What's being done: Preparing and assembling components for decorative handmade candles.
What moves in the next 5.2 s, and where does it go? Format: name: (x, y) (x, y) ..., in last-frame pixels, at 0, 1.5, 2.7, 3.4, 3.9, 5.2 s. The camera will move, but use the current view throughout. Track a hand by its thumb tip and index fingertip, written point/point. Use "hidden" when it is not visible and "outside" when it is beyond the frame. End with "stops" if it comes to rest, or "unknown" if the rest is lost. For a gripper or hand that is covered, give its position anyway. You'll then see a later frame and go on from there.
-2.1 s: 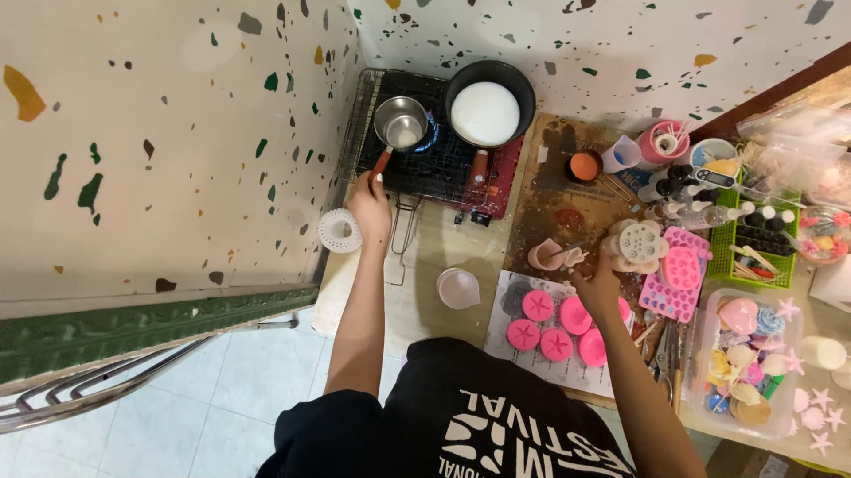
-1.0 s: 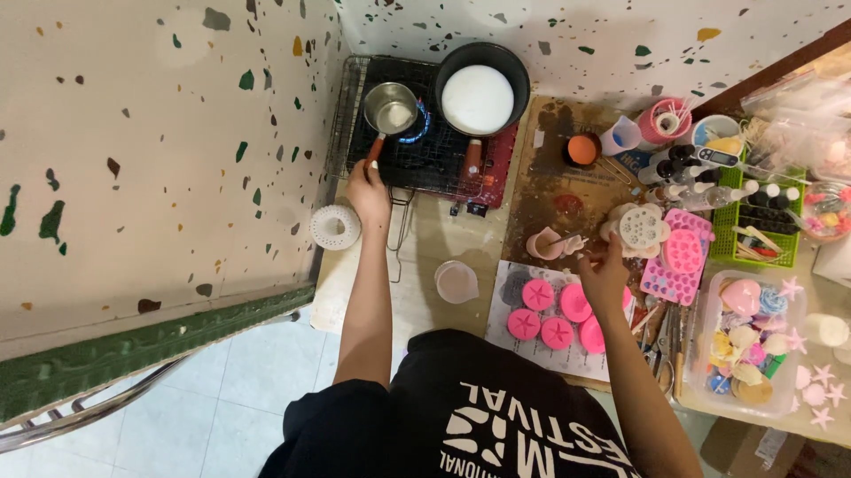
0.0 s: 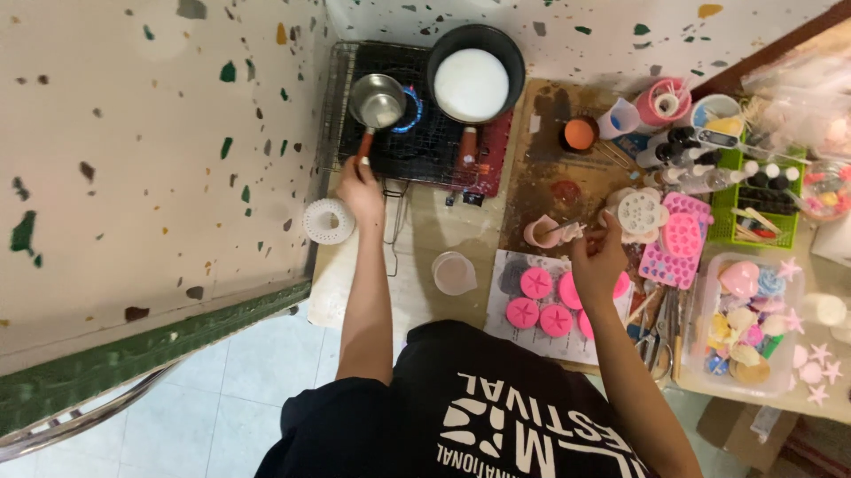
thin stirring stick: (557, 230) (557, 230) (557, 230) (557, 230) (549, 218) (547, 216)
black stove knob: (472, 199) (471, 192) (471, 193) (471, 179) stops
left hand: (362, 161)/(356, 156) (356, 211)/(347, 197) (366, 249)/(367, 239) (359, 249)/(363, 240) (360, 250)/(364, 242) (360, 259)/(364, 248)
right hand: (582, 236)/(604, 213) (464, 201)/(478, 208) (462, 197)/(477, 207) (591, 200)/(605, 199) (548, 213)/(550, 202) (545, 216)/(549, 216)

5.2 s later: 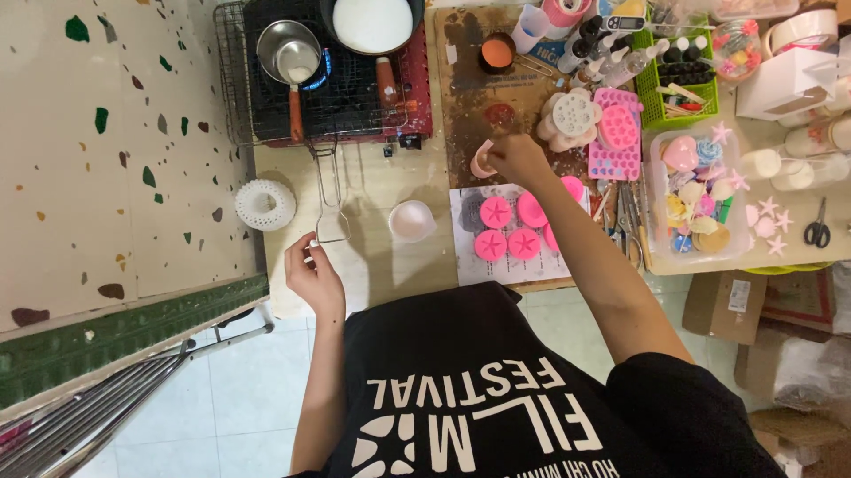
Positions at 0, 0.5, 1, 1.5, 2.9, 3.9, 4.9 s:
small steel saucepan with wooden handle: (290, 54) (290, 54) (290, 54) (290, 54) (263, 38) outside (561, 73)
left hand: (313, 245)/(314, 234) (314, 248)/(315, 236) (319, 244)/(321, 234) (320, 247)/(322, 237) (282, 312)/(280, 301) (315, 279)/(314, 266) (331, 271)/(332, 258)
right hand: (490, 159)/(493, 158) (494, 147)/(494, 142) (493, 166)/(492, 163) (515, 150)/(512, 146) (307, 102)/(305, 108) (650, 82)/(612, 63) (584, 139)/(575, 154)

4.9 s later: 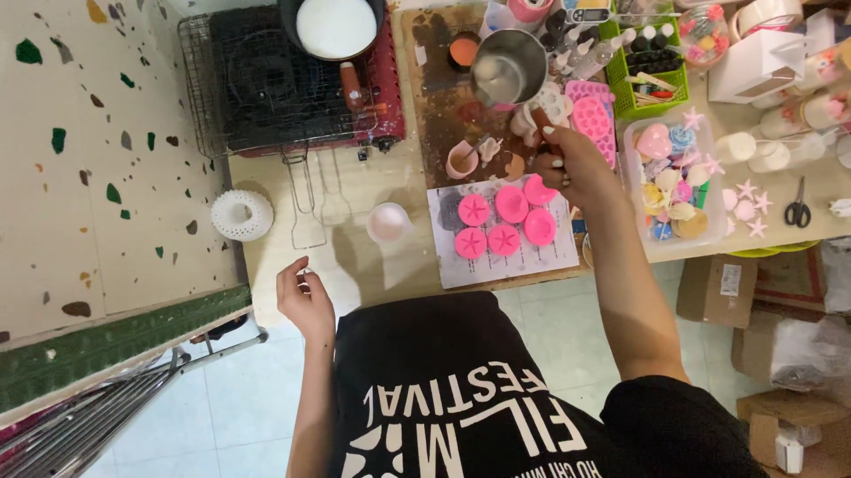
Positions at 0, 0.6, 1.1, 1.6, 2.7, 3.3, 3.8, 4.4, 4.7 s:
small steel saucepan with wooden handle: (509, 69) (482, 70) (493, 75) (493, 67) (502, 135) (494, 141) stops
right hand: (545, 132)/(537, 148) (521, 131)/(517, 146) (525, 132)/(519, 142) (521, 133)/(517, 142) (519, 194)/(516, 191) (512, 197)/(515, 195) stops

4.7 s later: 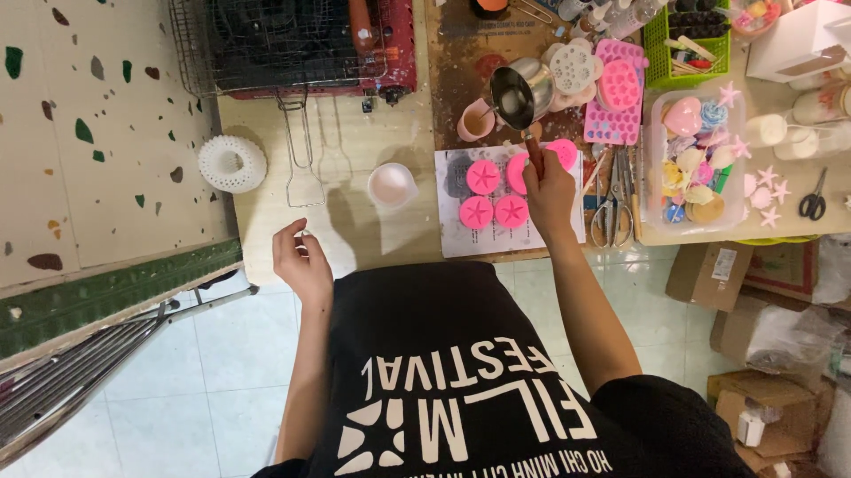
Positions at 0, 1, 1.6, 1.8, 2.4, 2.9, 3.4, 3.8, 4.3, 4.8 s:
small steel saucepan with wooden handle: (519, 96) (518, 96) (539, 88) (544, 63) (491, 89) (470, 75) (457, 117) (465, 114) (464, 91) (477, 83)
left hand: (305, 235)/(305, 222) (304, 237)/(304, 223) (303, 236)/(304, 222) (302, 234)/(304, 220) (302, 229)/(304, 215) (302, 225)/(304, 211) (303, 224)/(305, 209) (306, 221)/(308, 205) (320, 212)/(321, 196) (321, 209)/(324, 195)
right hand: (529, 161)/(534, 158) (528, 164)/(536, 157) (543, 159)/(536, 159) (555, 140)/(547, 146) (524, 157)/(514, 163) (507, 152)/(498, 159) (501, 182)/(494, 187) (502, 179)/(491, 183) (505, 160)/(499, 165) (507, 159)/(499, 163)

